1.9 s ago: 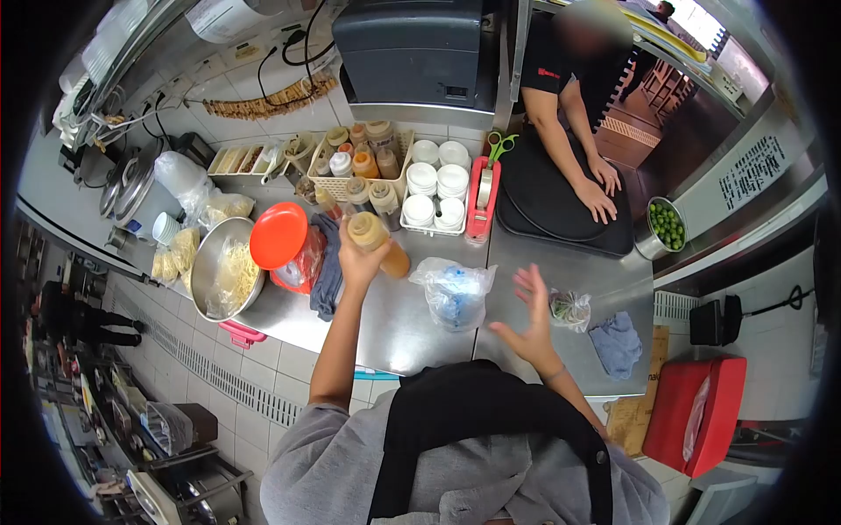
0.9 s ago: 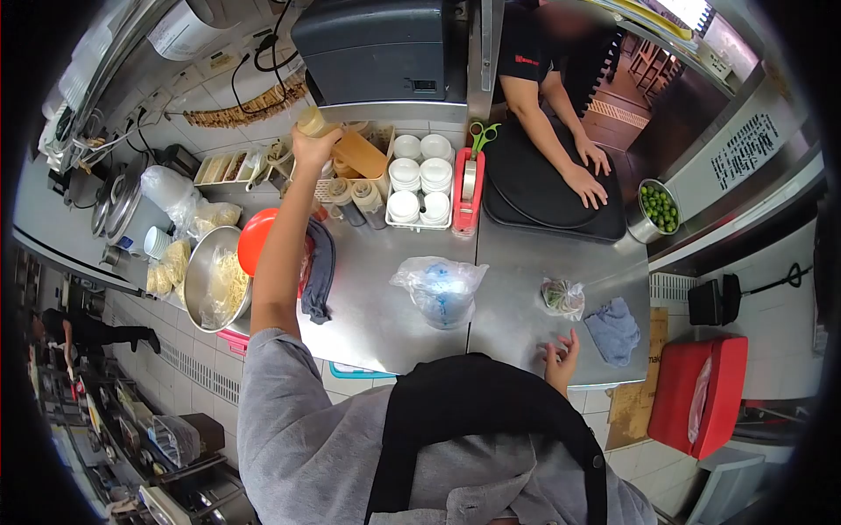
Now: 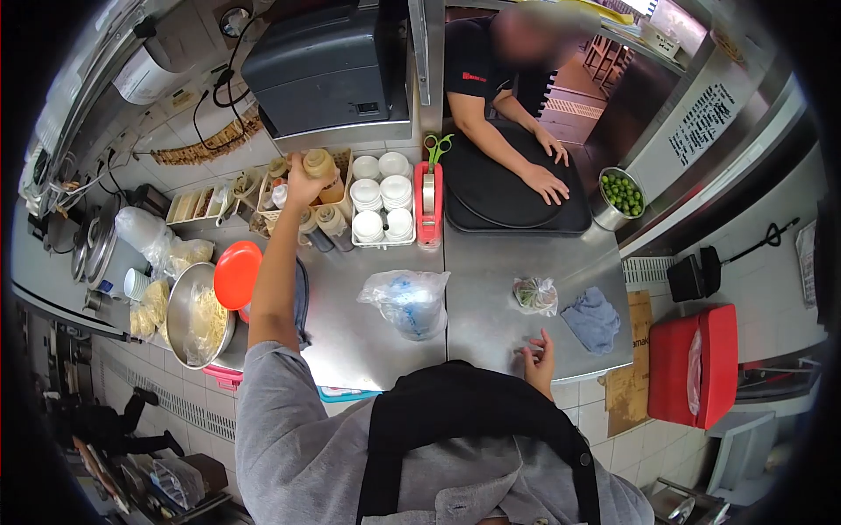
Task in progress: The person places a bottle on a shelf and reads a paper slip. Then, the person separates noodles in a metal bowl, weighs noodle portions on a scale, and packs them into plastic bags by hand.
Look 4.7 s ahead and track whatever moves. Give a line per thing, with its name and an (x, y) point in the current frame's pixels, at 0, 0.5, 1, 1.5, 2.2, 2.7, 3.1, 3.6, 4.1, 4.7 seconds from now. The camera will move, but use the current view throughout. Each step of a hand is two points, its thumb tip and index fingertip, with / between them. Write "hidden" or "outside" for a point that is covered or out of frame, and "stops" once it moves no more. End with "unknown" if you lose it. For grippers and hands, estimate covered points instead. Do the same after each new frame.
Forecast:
blue-printed pack of plastic bags: (406, 302) (406, 302) (406, 302) (406, 302) (406, 302) (340, 279) (292, 252) stops
small clear bag of rubber bands: (535, 295) (535, 295) (535, 295) (535, 295) (535, 295) (535, 295) (535, 295) (534, 294) (562, 268) (562, 268)
left hand: (336, 169)/(310, 147) (340, 163)/(314, 145) (334, 184)/(296, 158) (332, 288)/(303, 276) (441, 333)/(406, 296) (388, 304)/(353, 287) (419, 336)/(399, 319) (420, 324)/(416, 314) (428, 335)/(427, 326) (371, 338)/(371, 331)
right hand: (525, 348)/(543, 327) (516, 344)/(533, 321) (515, 354)/(515, 349) (488, 346)/(489, 342) (494, 342)/(491, 343) (494, 341)/(491, 343) (495, 338)/(492, 340) (516, 304)/(512, 301) (507, 266)/(504, 271) (427, 205)/(422, 213)

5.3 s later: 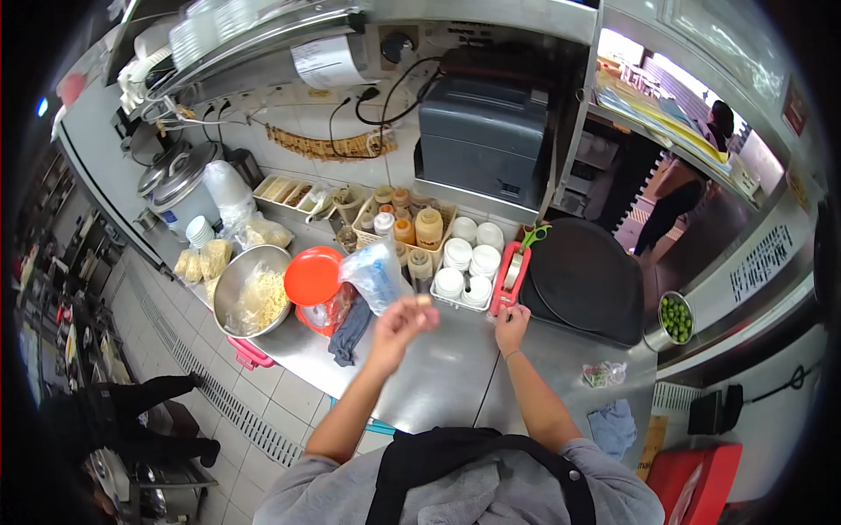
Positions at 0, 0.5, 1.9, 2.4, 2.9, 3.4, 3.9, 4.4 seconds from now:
white paper slip: (326, 63) (329, 74) (541, 361) (552, 415) stops
light blue cloth: (612, 428) (612, 428) (612, 428) (612, 428) (612, 428) (636, 413) (570, 466) (382, 357)
left hand: (423, 314)/(427, 300) (318, 70)/(321, 70) (511, 379)/(524, 373) (427, 411)/(427, 418) (463, 418)/(453, 422) (474, 424)/(471, 419) (382, 430)/(385, 424) (254, 412)/(258, 405)
right hand: (501, 303)/(505, 311) (500, 350)/(500, 344) (582, 340)/(577, 289) (561, 394)/(543, 374) (561, 373)/(569, 343) (626, 398)/(638, 389) (566, 464)/(578, 454) (376, 347)/(380, 331)

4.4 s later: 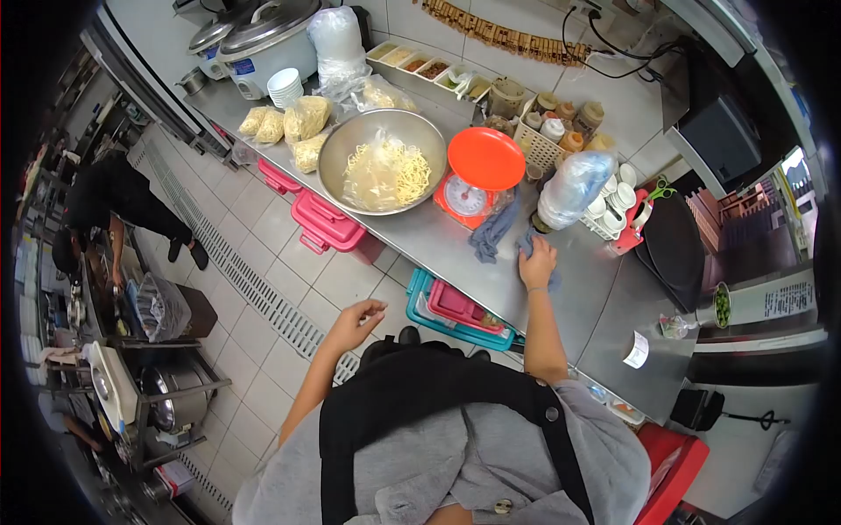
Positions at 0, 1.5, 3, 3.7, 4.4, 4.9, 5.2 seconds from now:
light blue cloth: (537, 261) (573, 258) stops
bunch of yellow noodles: (390, 173) (390, 173) (390, 173) (376, 166) (355, 125) (364, 133) (364, 133)
left hand: (382, 313)/(384, 304) (332, 152)/(327, 135) (319, 93)/(369, 75) (249, 166)/(286, 152) (313, 95)/(316, 85) (351, 61)/(356, 54) (333, 61)/(337, 48)
right hand: (525, 250)/(534, 234) (366, 156)/(371, 158) (344, 181)/(348, 178) (382, 177)/(415, 146) (373, 141)/(381, 120) (413, 146)/(423, 150) (596, 154)/(605, 174)

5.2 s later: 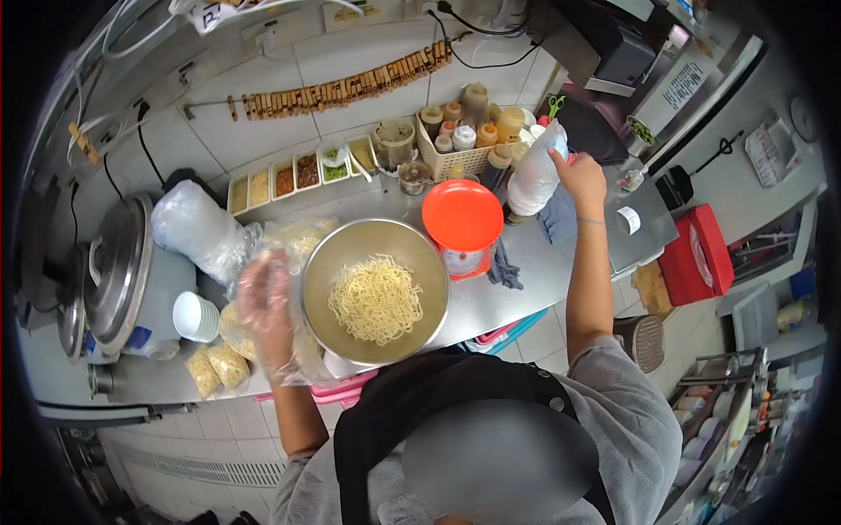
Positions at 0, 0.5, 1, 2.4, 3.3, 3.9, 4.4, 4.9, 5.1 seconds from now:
clear plastic portion bag: (556, 142) (576, 96) (418, 202) (343, 317) (303, 348) (305, 340) (306, 340) (306, 318) (310, 285)
bunch of yellow noodles: (376, 299) (376, 299) (376, 299) (376, 299) (371, 301) (373, 302) (340, 271) (372, 306) (368, 308)
left hand: (279, 270)/(266, 252) outside (475, 423)/(340, 451) (353, 338)/(339, 326) (298, 383)/(288, 379) (299, 375)/(288, 372) (303, 379)/(289, 374) (299, 348)/(288, 345) (296, 309)/(286, 306)
right hand: (561, 147)/(574, 155) (611, 63)/(606, 85) (453, 169)/(459, 190) (366, 344)/(373, 334) (381, 326)/(365, 300) (388, 301)/(371, 288) (364, 266)/(338, 243) (385, 307)/(363, 291) (381, 302)/(356, 283)

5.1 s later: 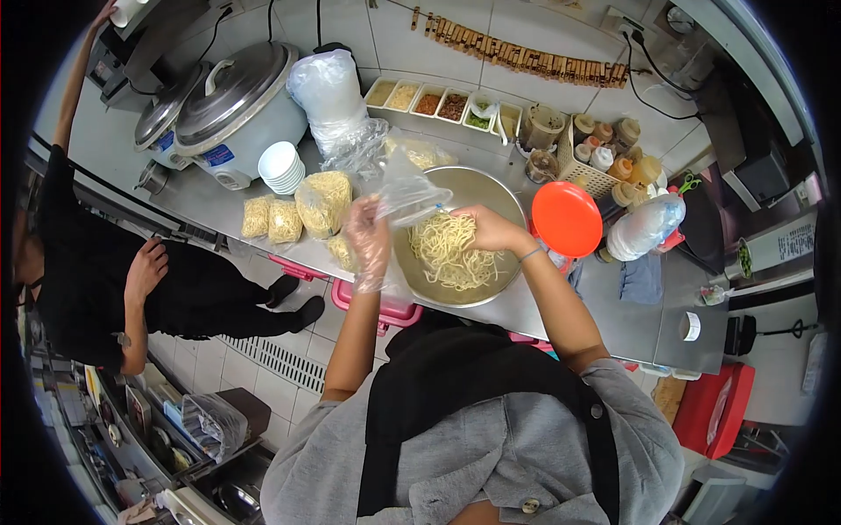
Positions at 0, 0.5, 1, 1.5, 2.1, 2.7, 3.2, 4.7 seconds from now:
clear plastic portion bag: (409, 192) (440, 184) (451, 206) (443, 235) (441, 233) (422, 226) (432, 228) (418, 200)
bunch of yellow noodles: (445, 241) (466, 243) (468, 242) (461, 242) (453, 246) (430, 226) (446, 227) (419, 207)
left hand: (383, 204)/(377, 196) (453, 212)/(445, 194) (454, 214)/(446, 196) (459, 230)/(456, 210) (429, 207)/(429, 185) (409, 199)/(402, 182) (433, 215)/(429, 202) (416, 158)/(402, 147)
right hand: (459, 244)/(448, 216) (466, 230)/(464, 205) (459, 213)/(449, 209) (459, 211)/(451, 210) (461, 266)/(468, 247) (422, 217)/(421, 209) (422, 239)/(414, 235) (437, 255)/(428, 240)

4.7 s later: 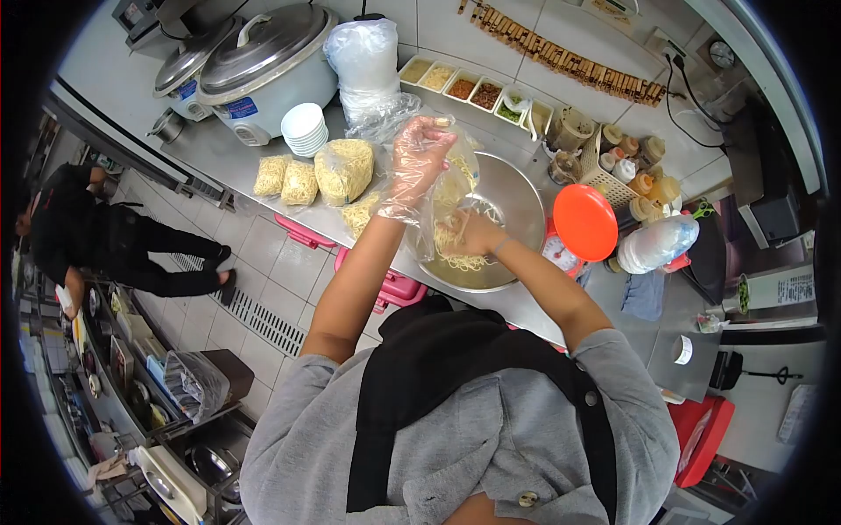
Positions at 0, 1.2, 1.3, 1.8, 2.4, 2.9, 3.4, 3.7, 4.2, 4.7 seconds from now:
clear plastic portion bag: (451, 177) (441, 201) (446, 208) (448, 209) (455, 215) (455, 209) (571, 173) (605, 216) (609, 220) (614, 216)
bunch of yellow noodles: (451, 184) (444, 205) (446, 216) (448, 214) (455, 221) (454, 214) (569, 179) (600, 223) (603, 227) (609, 221)
left hand: (455, 135)/(442, 122) (438, 175)/(434, 166) (444, 180)/(438, 167) (433, 168)/(429, 159) (447, 181)/(454, 172) (437, 179)/(437, 158) (551, 136)/(558, 111) (609, 176)/(616, 158) (616, 188)/(624, 170) (615, 185)/(620, 173)
right hand: (453, 239)/(445, 222) (450, 205)/(447, 190) (447, 207)/(439, 197) (457, 200)/(465, 171) (462, 187)/(467, 183) (476, 178)/(482, 176) (622, 151)/(624, 155) (646, 191)/(645, 193) (648, 204)/(651, 200) (560, 238)/(560, 238)

